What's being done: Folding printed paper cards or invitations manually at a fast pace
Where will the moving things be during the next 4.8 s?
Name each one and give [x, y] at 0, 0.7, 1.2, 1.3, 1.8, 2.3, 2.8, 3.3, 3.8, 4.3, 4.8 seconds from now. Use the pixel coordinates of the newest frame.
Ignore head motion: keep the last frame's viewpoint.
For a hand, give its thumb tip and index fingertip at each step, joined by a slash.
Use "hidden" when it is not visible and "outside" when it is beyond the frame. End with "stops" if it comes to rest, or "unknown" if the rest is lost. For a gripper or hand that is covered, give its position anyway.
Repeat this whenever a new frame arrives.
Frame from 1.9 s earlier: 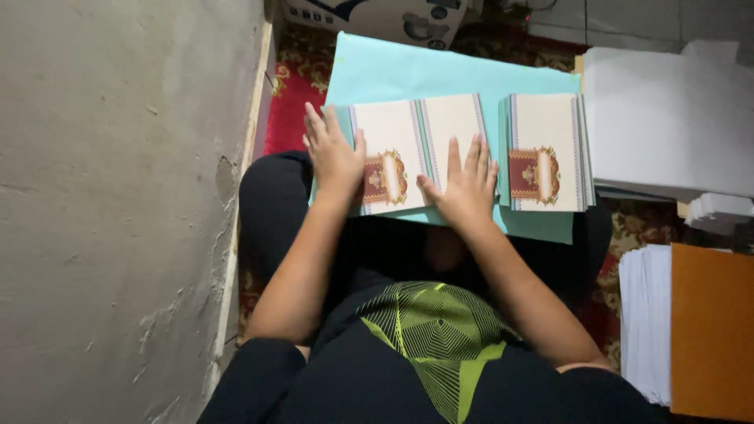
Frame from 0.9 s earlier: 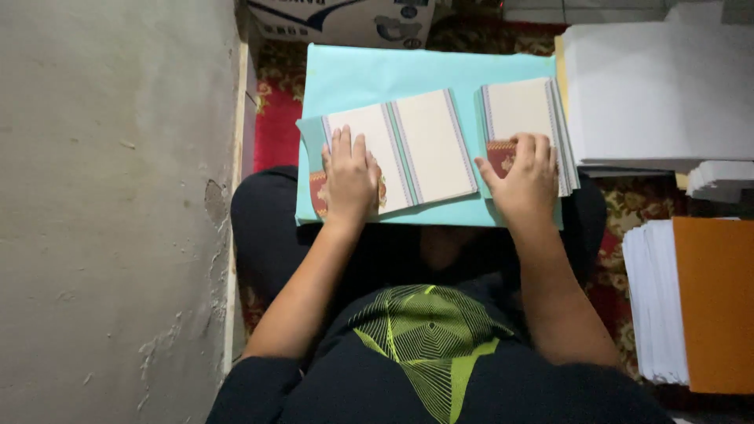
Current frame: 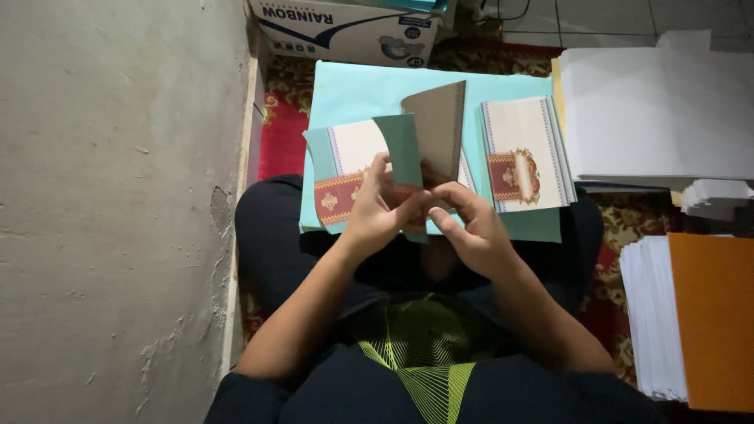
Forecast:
cream and teal invitation card: [418, 159] [399, 174] [391, 159] [390, 169] [387, 168] [386, 168] [384, 167] [383, 169] stops
left hand: [427, 199]/[412, 165] [389, 169]/[386, 162] [345, 171]/[334, 165] [345, 173]/[334, 169] [344, 174]/[331, 175] [336, 174]/[312, 137] [380, 179]/[376, 152] [374, 173]/[369, 144] [360, 148]/[339, 123] [362, 149]/[339, 123] [379, 177]/[367, 147]
right hand: [433, 210]/[427, 200] [427, 208]/[402, 201] [446, 167]/[455, 157] [446, 171]/[461, 162] [390, 187]/[397, 155] [389, 191]/[397, 154] [379, 161]/[387, 127] [382, 170]/[390, 135] [388, 198]/[395, 162] [381, 165]/[386, 133] [383, 162]/[387, 130]

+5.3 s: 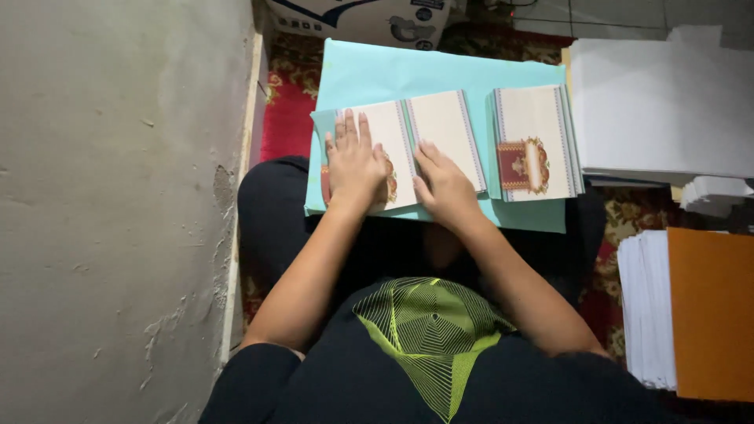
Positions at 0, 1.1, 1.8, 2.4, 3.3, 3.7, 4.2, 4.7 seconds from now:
cream and teal invitation card: [534, 143] [533, 138] [455, 136] [413, 151] [399, 153] stops
left hand: [380, 147]/[362, 116] [379, 148]/[366, 119] [445, 181]/[447, 149] [389, 165]/[384, 150] [348, 160]/[335, 163] [346, 161]/[335, 160] [368, 157]/[344, 127] [371, 155]/[349, 125]
right hand: [414, 180]/[416, 151] [496, 164]/[535, 162] [491, 178]/[493, 169] [451, 163]/[450, 151] [453, 166]/[468, 137] [397, 178]/[407, 141] stops

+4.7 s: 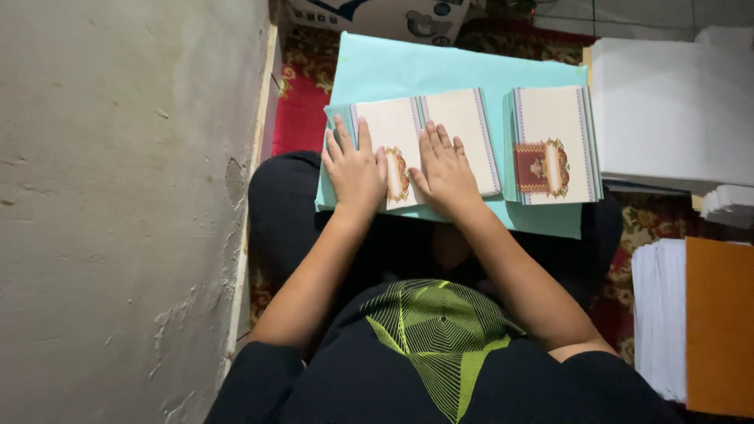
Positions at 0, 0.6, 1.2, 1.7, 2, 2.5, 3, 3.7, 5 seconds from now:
left hand: [383, 152]/[362, 120] [384, 151]/[371, 126] [384, 151]/[375, 129] [384, 153]/[375, 131] [383, 152]/[376, 131] [381, 151]/[375, 131] [381, 153]/[373, 130] [403, 150]/[412, 129] [431, 147]/[422, 117]
right hand: [409, 170]/[422, 133] [405, 149]/[413, 115] [404, 130]/[412, 100] [401, 130]/[409, 99] [408, 157]/[417, 125] [404, 130]/[411, 101] [400, 122]/[408, 93] [430, 157]/[442, 130] [442, 166]/[452, 139]

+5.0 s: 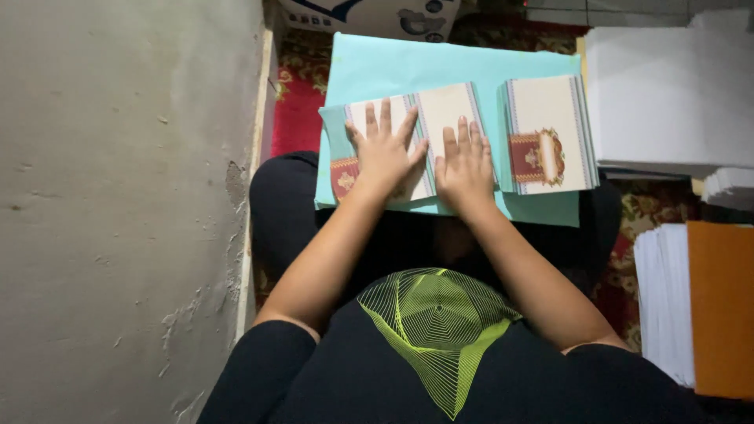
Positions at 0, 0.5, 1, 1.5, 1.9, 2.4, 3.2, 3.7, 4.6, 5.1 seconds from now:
cream and teal invitation card: [548, 134] [548, 134] [543, 133] [509, 143] [547, 134] [549, 133] [563, 136] [464, 132] [407, 141] [404, 143]
left hand: [426, 139]/[416, 110] [425, 130]/[416, 102] [424, 131]/[415, 101] [417, 133]/[416, 113] [421, 140]/[424, 135] [421, 144]/[425, 135] [422, 147]/[426, 133] [453, 144]/[463, 112] [351, 155]/[334, 136] [364, 152]/[338, 127]
right hand: [438, 158]/[447, 130] [534, 157]/[575, 143] [530, 168]/[599, 139] [551, 161]/[559, 135] [607, 144]/[608, 131] [513, 207]/[524, 155] [583, 168]/[572, 158] [444, 200]/[431, 186] [411, 192]/[410, 159] [412, 194]/[412, 160]

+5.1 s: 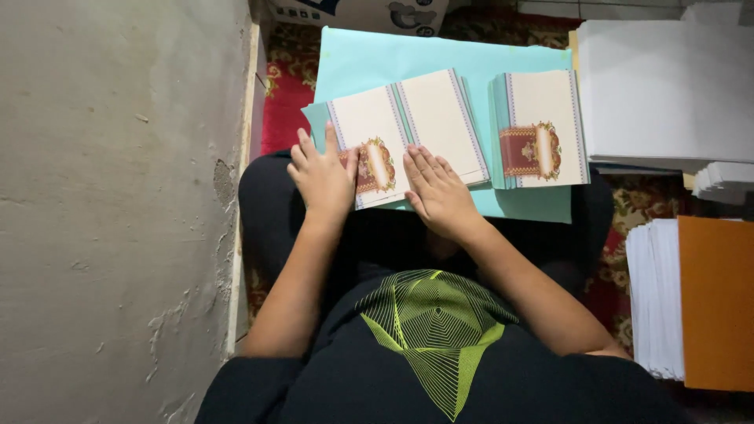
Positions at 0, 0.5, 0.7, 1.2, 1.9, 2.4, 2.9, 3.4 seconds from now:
cream and teal invitation card: [543, 128] [543, 128] [543, 128] [543, 128] [543, 128] [543, 128] [531, 123] [523, 112]
left hand: [355, 151]/[328, 126] [348, 154]/[338, 125] [350, 152]/[337, 124] [351, 157]/[336, 127] [351, 157]/[336, 128] [407, 141]/[407, 115] [407, 142]/[404, 113] [448, 165]/[454, 147]
right hand: [404, 194]/[403, 158] [391, 167]/[393, 134] [414, 138]/[433, 108] [394, 162]/[394, 127] [401, 171]/[403, 135] [425, 170]/[411, 145] [494, 147]/[520, 133] [527, 143]/[528, 156]

